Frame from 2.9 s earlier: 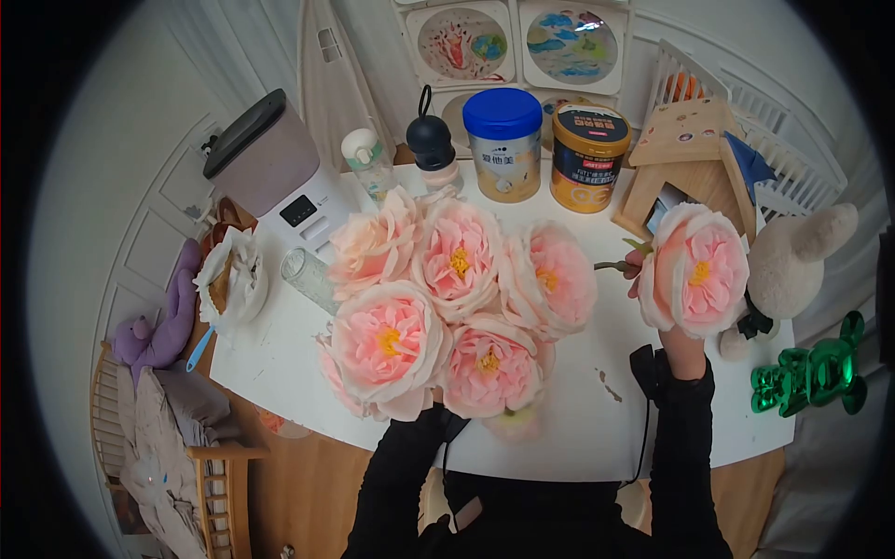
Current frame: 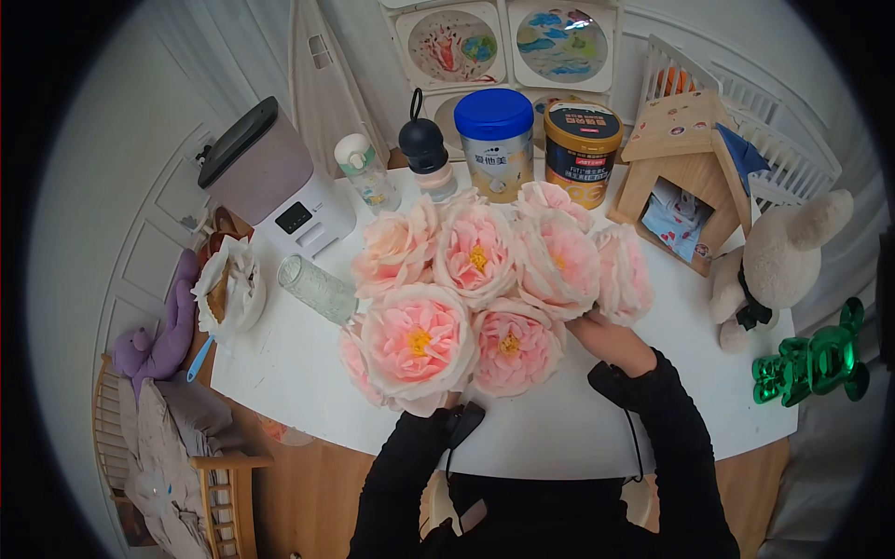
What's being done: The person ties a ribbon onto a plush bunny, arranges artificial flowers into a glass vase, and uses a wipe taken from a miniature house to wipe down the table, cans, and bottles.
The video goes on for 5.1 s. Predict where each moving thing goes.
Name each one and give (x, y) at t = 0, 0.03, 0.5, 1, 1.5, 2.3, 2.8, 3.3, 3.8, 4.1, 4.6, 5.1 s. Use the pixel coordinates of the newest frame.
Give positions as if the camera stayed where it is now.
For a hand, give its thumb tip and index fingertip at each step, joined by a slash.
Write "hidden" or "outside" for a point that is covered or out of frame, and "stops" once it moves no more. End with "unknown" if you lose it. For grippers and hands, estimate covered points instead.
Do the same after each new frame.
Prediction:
bouquet of pink artificial roses: hidden hidden hidden hidden (399, 256) (493, 247) (533, 255) (529, 235) (492, 263) (511, 351) (544, 302) (569, 244)
pink artificial rose stem: (622, 275) (627, 269) (616, 269) (573, 234) (534, 205) (685, 273) (689, 312) (642, 327) (541, 393) (578, 468) hidden hidden
pink artificial rose stem: hidden hidden hidden (484, 324) (568, 342) (865, 382) (758, 260) (758, 271) (843, 317) (762, 273) (747, 223) (868, 363)
right hand: (552, 315)/(540, 291) (556, 317)/(543, 294) (546, 309)/(534, 286) (493, 327)/(486, 312) (560, 319)/(556, 314) (820, 317)/(799, 295) (664, 295)/(666, 249) (691, 299)/(657, 258) (783, 296)/(731, 276) (693, 268)/(676, 258) (701, 242)/(684, 235) (780, 326)/(753, 312)

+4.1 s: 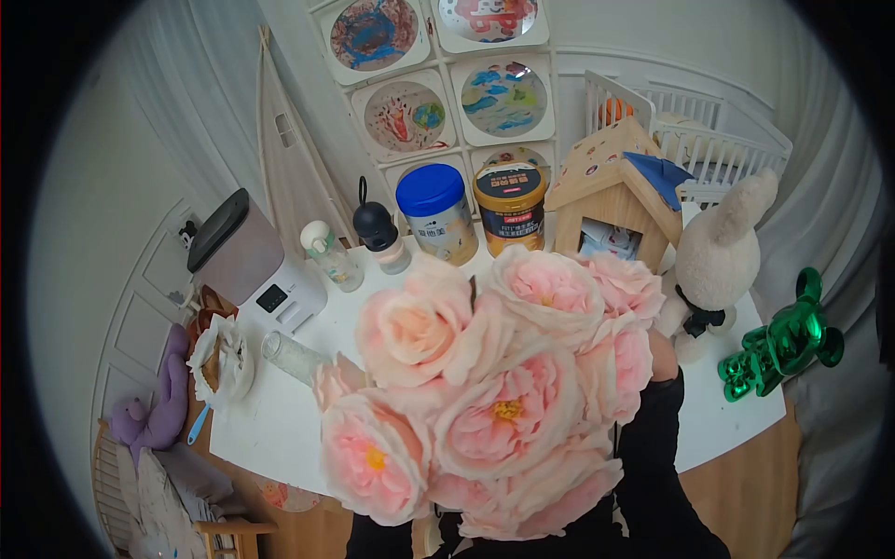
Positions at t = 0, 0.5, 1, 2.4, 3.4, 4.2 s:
bouquet of pink artificial roses: (468, 398) (488, 352) (496, 298) (471, 288) (327, 328) (237, 405)
pink artificial rose stem: (625, 289) (616, 246) (743, 334) (578, 291) hidden hidden
left hand: (430, 454)/(421, 454) (441, 437)/(431, 438) (467, 336)/(454, 340) (472, 347)/(454, 322) (350, 364)/(334, 334) (281, 432)/(277, 412)
right hand: (588, 298)/(575, 293) (598, 273)/(585, 270) (655, 332)/(634, 325) (484, 360)/(472, 335) (426, 377)/(426, 371) (326, 389)/(323, 369)

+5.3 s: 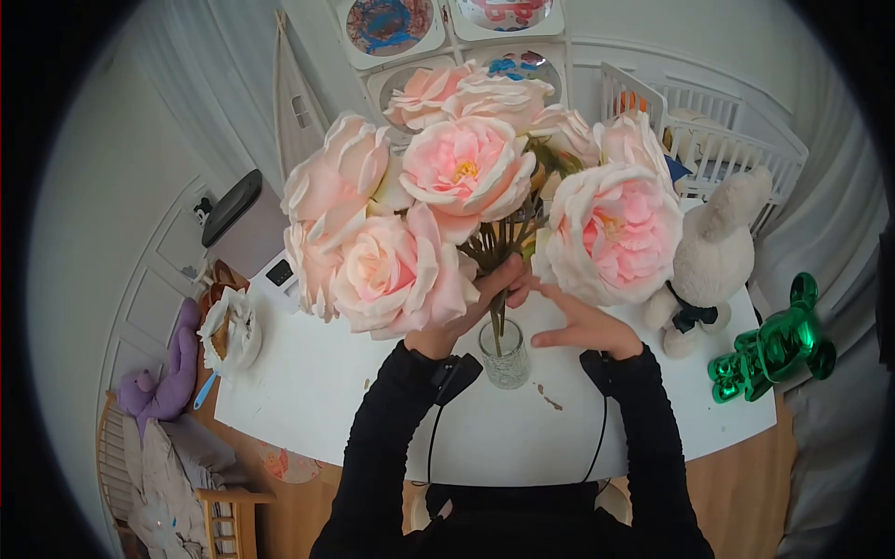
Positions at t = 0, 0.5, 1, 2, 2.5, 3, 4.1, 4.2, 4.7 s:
bouquet of pink artificial roses: (475, 203) (475, 225) (518, 260) (514, 237) (504, 241) (511, 265) (520, 290) (511, 298) hidden
clear glass vase: (503, 354) (503, 354) hidden hidden (486, 378) (486, 384) (498, 373) (496, 377) hidden
left hand: (513, 260)/(527, 257) (507, 280)/(511, 252) (507, 280)/(507, 253) (511, 301)/(507, 280) (519, 313)/(513, 295) (519, 330)/(516, 307) (515, 359)/(511, 334) (514, 370)/(511, 341) unknown
right hand: (530, 349)/(514, 289) (504, 283)/(505, 229) (503, 321)/(510, 235) (490, 343)/(487, 265) (484, 346)/(477, 274) (481, 358)/(473, 293) (500, 380)/(489, 329) (514, 399)/(503, 353) (500, 381)/(488, 339)

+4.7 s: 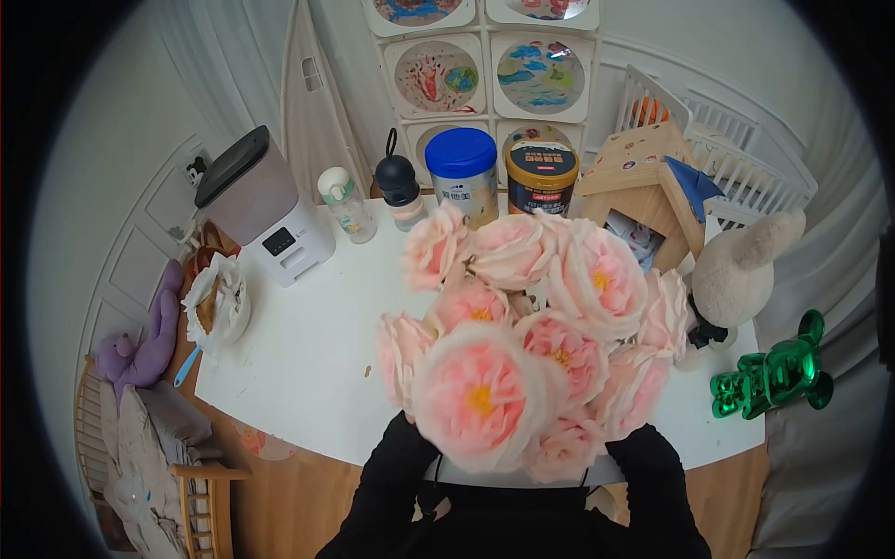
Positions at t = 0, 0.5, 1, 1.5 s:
right hand: (541, 389)/(536, 344) (561, 385)/(557, 346) (562, 391)/(558, 357) (557, 384)/(553, 351)

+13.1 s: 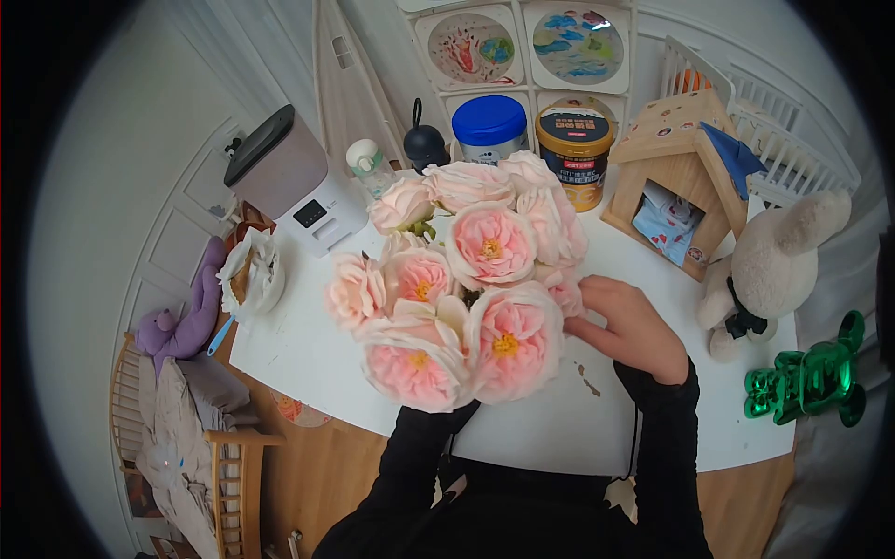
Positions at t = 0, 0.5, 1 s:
bouquet of pink artificial roses: (461, 279) (474, 283) (502, 274)
right hand: (570, 325)/(572, 311) (596, 297)/(589, 282) (592, 388)/(591, 312)

